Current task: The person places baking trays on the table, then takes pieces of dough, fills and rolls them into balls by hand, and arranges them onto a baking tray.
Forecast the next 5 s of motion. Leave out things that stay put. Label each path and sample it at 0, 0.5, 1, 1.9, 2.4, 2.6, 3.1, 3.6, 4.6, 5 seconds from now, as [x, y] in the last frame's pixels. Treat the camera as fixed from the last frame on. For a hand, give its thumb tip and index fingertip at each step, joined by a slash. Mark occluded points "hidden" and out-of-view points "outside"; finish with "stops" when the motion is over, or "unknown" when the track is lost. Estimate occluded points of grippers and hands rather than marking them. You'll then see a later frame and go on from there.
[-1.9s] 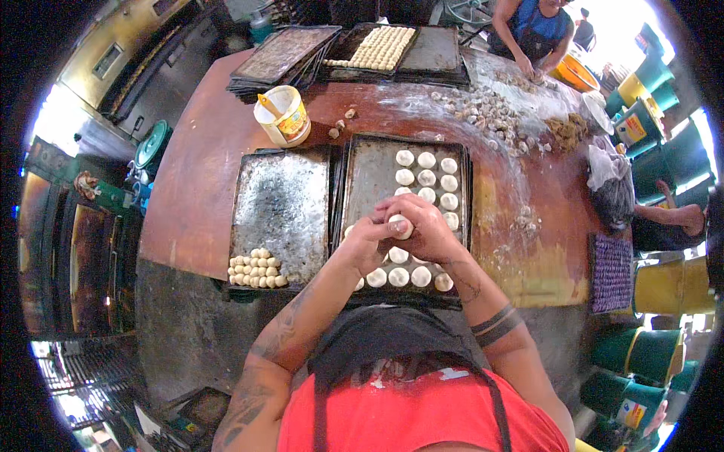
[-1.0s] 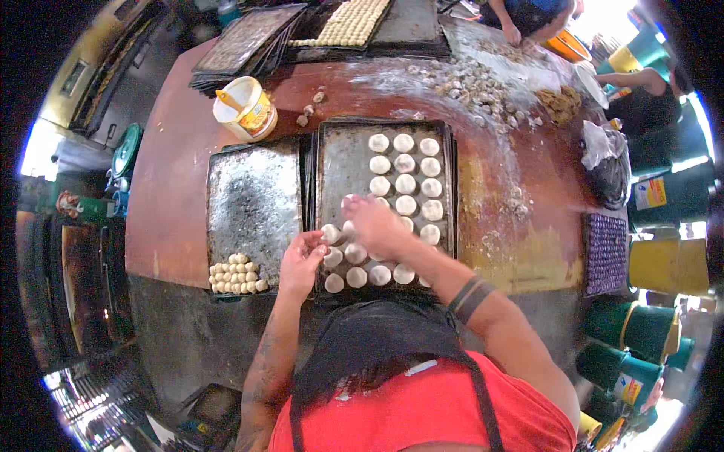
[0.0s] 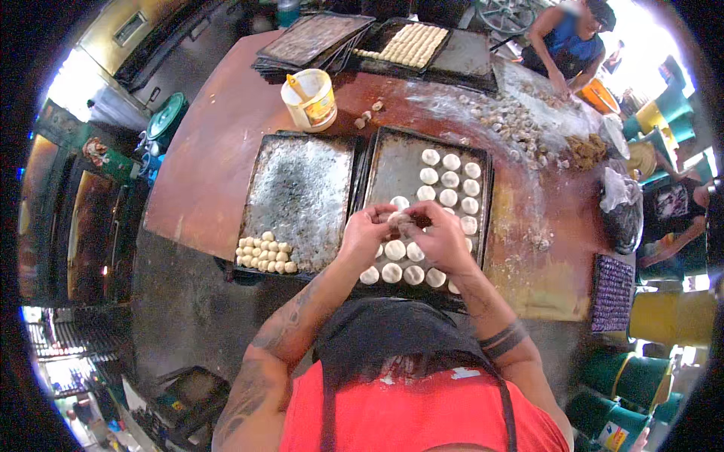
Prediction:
round dough bun: [398, 220] [429, 201] [405, 207] [379, 202] stops
round dough bun: hidden hidden hidden hidden [294, 235] [360, 217] [431, 213] [433, 207] [411, 198] [402, 187]
left hand: [395, 223]/[392, 210] [414, 205]/[417, 198] [404, 207]/[406, 199] [282, 240]/[277, 226] [292, 235]/[288, 233] [354, 220]/[352, 215] [426, 217]/[429, 209] [423, 214]/[423, 205] [398, 226]/[385, 195] [386, 255]/[387, 242]
right hand: [413, 221]/[417, 212] [418, 209]/[421, 200] [412, 222]/[411, 197] [377, 213]/[381, 197] [511, 218]/[517, 209] [528, 234]/[531, 226] [435, 226]/[440, 211] [438, 209]/[440, 200] [411, 196]/[413, 190] [395, 212]/[400, 188]

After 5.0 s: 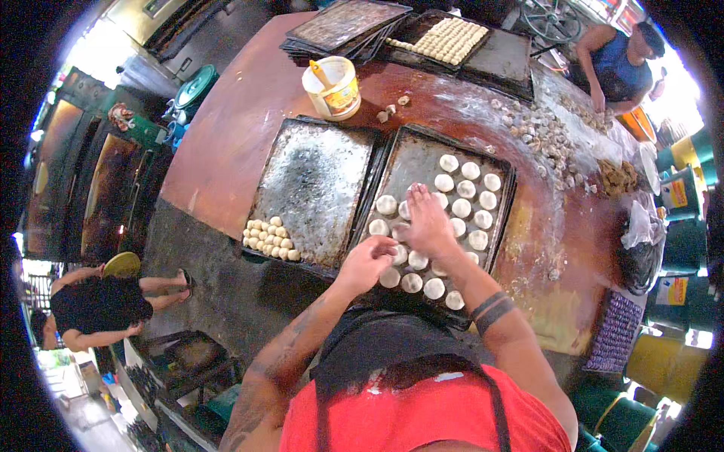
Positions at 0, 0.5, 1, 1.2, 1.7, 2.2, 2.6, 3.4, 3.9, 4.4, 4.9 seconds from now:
round dough bun: hidden [293, 206] [418, 228] [429, 228] [421, 210] [427, 226] [397, 185] stops
bunch of floured filling pieces: [551, 147] [551, 147] [551, 147] [551, 147] [551, 147] [551, 147] [551, 147] [551, 147] [550, 153] [528, 188] [526, 241]
left hand: [388, 259]/[392, 245] [302, 213]/[296, 209] [417, 228]/[422, 217] [421, 230]/[427, 216] [420, 213]/[422, 198] [419, 226]/[420, 218] [378, 233]/[365, 201] [384, 249]/[386, 240] [366, 272]/[362, 261] [390, 262]/[385, 253] [374, 255]/[372, 245]
right hand: [405, 215]/[414, 190] [536, 263]/[548, 259] [421, 243]/[422, 225] [427, 243]/[434, 224] [424, 223]/[430, 207] [408, 239]/[420, 221] [402, 186]/[407, 177] [527, 211]/[522, 214] [555, 135]/[563, 127] [534, 184]/[541, 174] [557, 204]/[561, 195]

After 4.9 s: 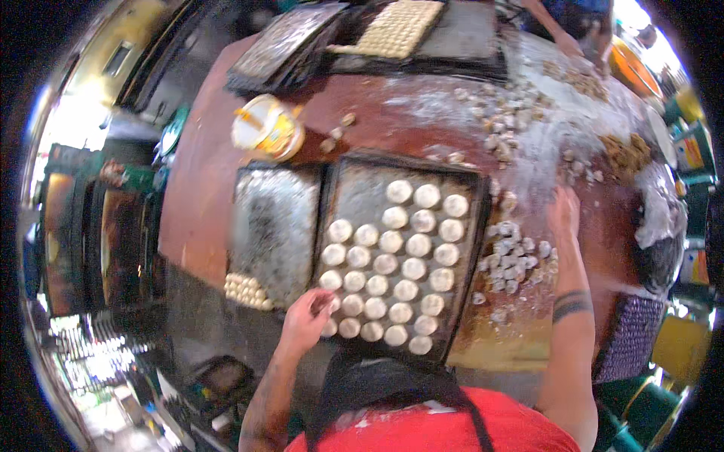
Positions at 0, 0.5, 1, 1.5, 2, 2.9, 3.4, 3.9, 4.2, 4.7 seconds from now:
round dough bun: hidden hidden [289, 276] [321, 292] [340, 281] [369, 209] stops
round dough bun: hidden hidden hidden hidden hidden hidden hidden [342, 269] [348, 276] [341, 287]
left hand: [330, 306]/[329, 295] [262, 282]/[256, 280] [310, 274]/[319, 257] [328, 287]/[340, 271] [354, 262]/[366, 251] [334, 273]/[327, 242] [272, 299]/[272, 295] [351, 257]/[353, 243] [356, 268]/[359, 251] [355, 271]/[358, 252]
right hand: [555, 201]/[559, 189] [556, 301]/[557, 294] [306, 288]/[307, 272] [341, 286]/[348, 271] [363, 282]/[357, 265] [382, 207]/[383, 189] [498, 278]/[506, 270] [374, 281]/[377, 269] [368, 276]/[370, 256] [370, 276]/[370, 255]

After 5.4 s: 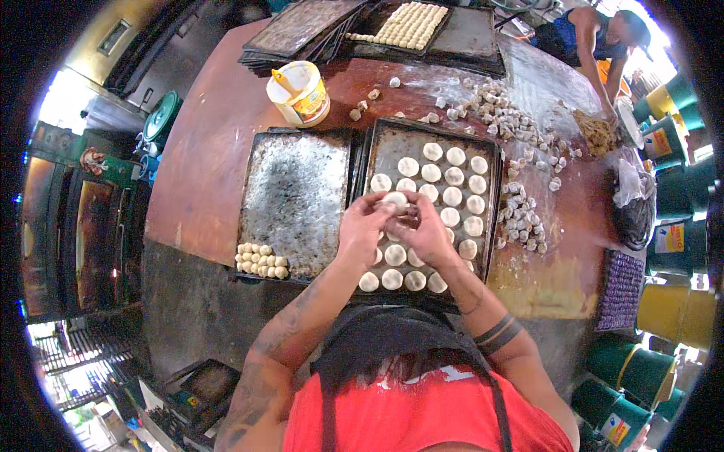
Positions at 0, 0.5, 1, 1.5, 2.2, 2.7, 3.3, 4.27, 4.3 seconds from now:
round dough bun: [395, 202] [383, 163] stops
round dough bun: hidden hidden [254, 250] [324, 219] [429, 207] [409, 190] [408, 199] [409, 146] [409, 146]
left hand: [395, 209]/[389, 197] [341, 233]/[334, 217] [257, 248]/[254, 245] [326, 223]/[325, 220] [422, 209]/[422, 200] [415, 200]/[408, 183] [402, 212]/[396, 187] [279, 254]/[274, 252] [284, 248]/[279, 246]
right hand: [392, 220]/[400, 201] [376, 180]/[379, 158] [520, 195]/[518, 185] [521, 212]/[527, 198] [426, 217]/[427, 204] [426, 214]/[422, 193] [408, 200]/[412, 191] [507, 247]/[507, 239] [506, 250]/[505, 239]

